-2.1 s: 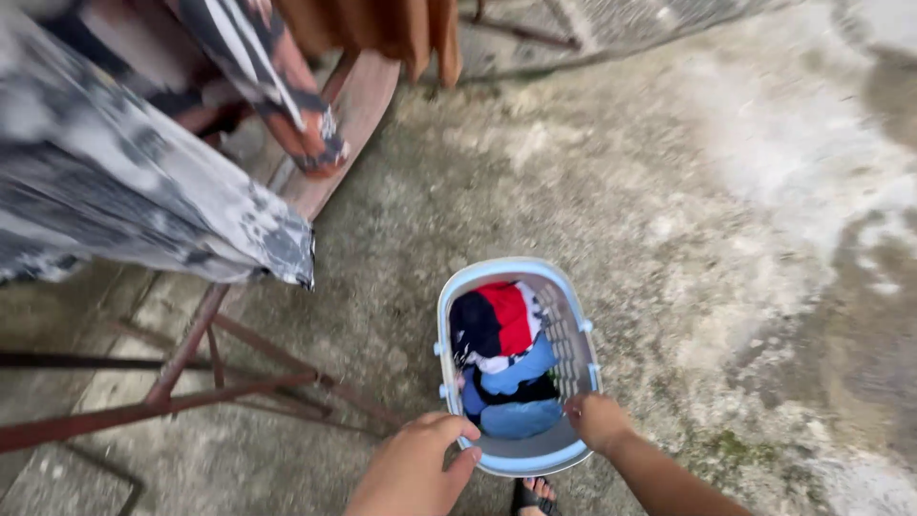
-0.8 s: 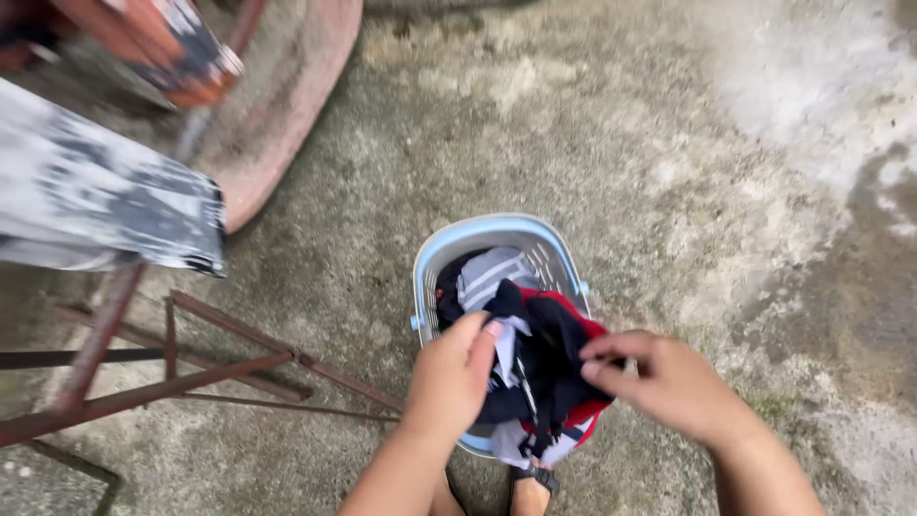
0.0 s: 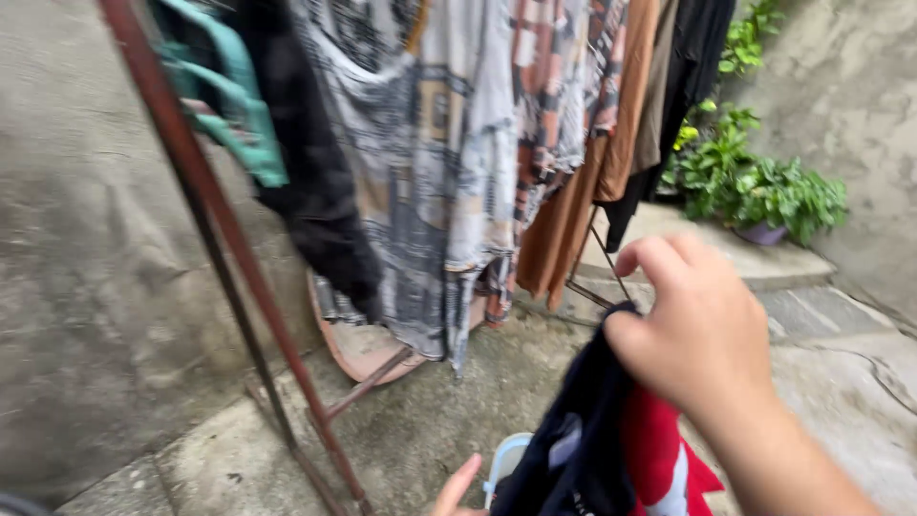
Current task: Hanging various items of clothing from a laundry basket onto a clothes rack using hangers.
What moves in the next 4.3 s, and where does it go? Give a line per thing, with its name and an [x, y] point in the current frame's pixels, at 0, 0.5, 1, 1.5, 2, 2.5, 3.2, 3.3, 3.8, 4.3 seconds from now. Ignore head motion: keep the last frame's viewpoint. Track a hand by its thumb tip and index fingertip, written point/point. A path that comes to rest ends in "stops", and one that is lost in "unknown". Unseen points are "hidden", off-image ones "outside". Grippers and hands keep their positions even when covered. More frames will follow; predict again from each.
red, navy and white shorts: [609, 437] [141, 487] outside outside outside outside outside outside outside outside
black plastic hanger: hidden hidden hidden hidden hidden hidden [81, 361] [4, 414] outside outside
left hand: [468, 505]/[471, 468] outside unknown
right hand: [626, 304]/[634, 271] [345, 349]/[287, 347] outside unknown

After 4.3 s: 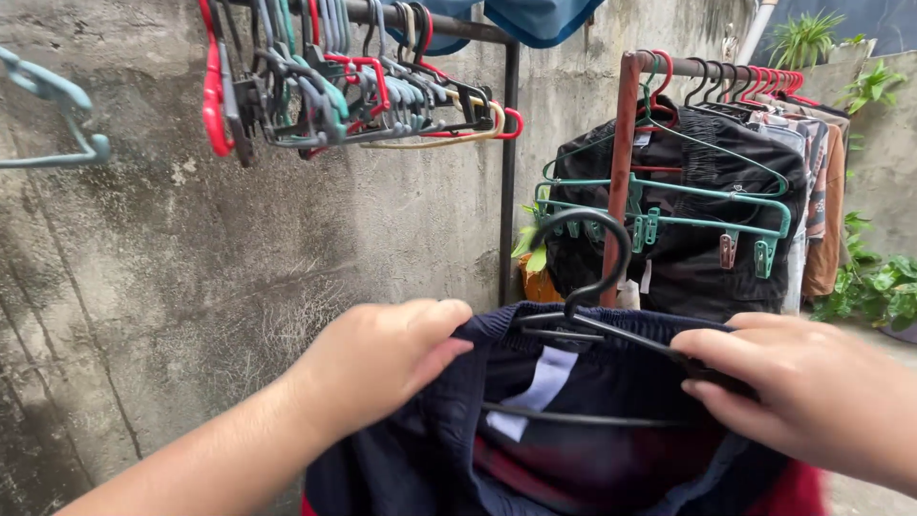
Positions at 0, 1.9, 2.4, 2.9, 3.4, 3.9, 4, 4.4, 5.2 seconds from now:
red, navy and white shorts: [573, 430] [707, 164] [698, 48] outside outside outside outside outside hidden
black plastic hanger: [576, 344] [751, 96] outside outside outside outside outside outside hidden
left hand: [463, 347]/[458, 323] [594, 142]/[563, 152] [484, 149]/[513, 98] [468, 138]/[455, 137] [398, 130]/[386, 131] unknown

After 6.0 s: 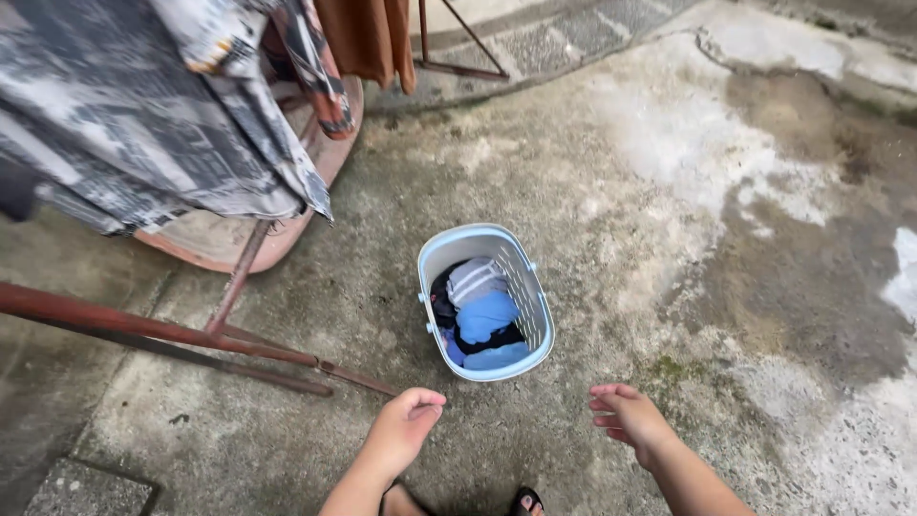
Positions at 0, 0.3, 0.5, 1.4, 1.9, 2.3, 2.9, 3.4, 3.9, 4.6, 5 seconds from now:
blue long pants: [486, 315] [486, 315] [486, 315] [488, 314] [518, 340] [487, 295] outside hidden hidden hidden hidden
left hand: [441, 412]/[445, 404] [421, 395]/[427, 393] [408, 380]/[414, 380] [461, 433]/[464, 428] [494, 349]/[508, 345] unknown
right hand: [602, 395]/[591, 392] [567, 392]/[562, 392] [535, 365]/[540, 370] [513, 318]/[515, 317] unknown

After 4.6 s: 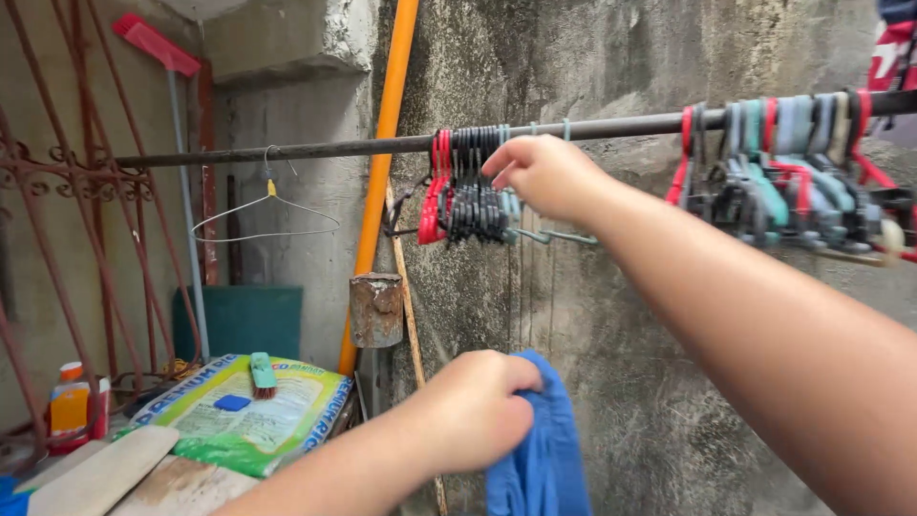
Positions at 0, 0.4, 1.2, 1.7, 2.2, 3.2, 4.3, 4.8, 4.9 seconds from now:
blue long pants: [537, 451] [458, 373] [489, 397] [591, 398] outside outside outside outside outside
black plastic hanger: hidden [517, 217] [584, 234] [736, 393] outside outside outside outside outside
left hand: [516, 409]/[543, 403] [449, 400]/[467, 397] [503, 339]/[525, 336] [583, 278]/[613, 287] [560, 404]/[598, 408] outside outside unknown
right hand: [502, 173]/[489, 174] [490, 188]/[514, 198] [546, 198]/[564, 202] outside/[691, 513] outside unknown

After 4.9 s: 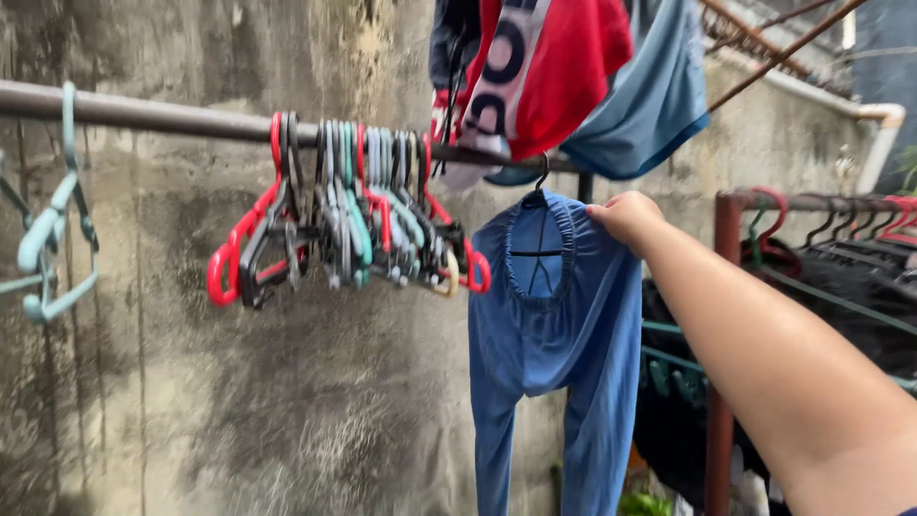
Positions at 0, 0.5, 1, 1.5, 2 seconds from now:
blue long pants: [556, 337] [545, 355] [583, 395] [583, 395] hidden
right hand: [588, 208]/[603, 219] [604, 488]/[605, 481] outside unknown

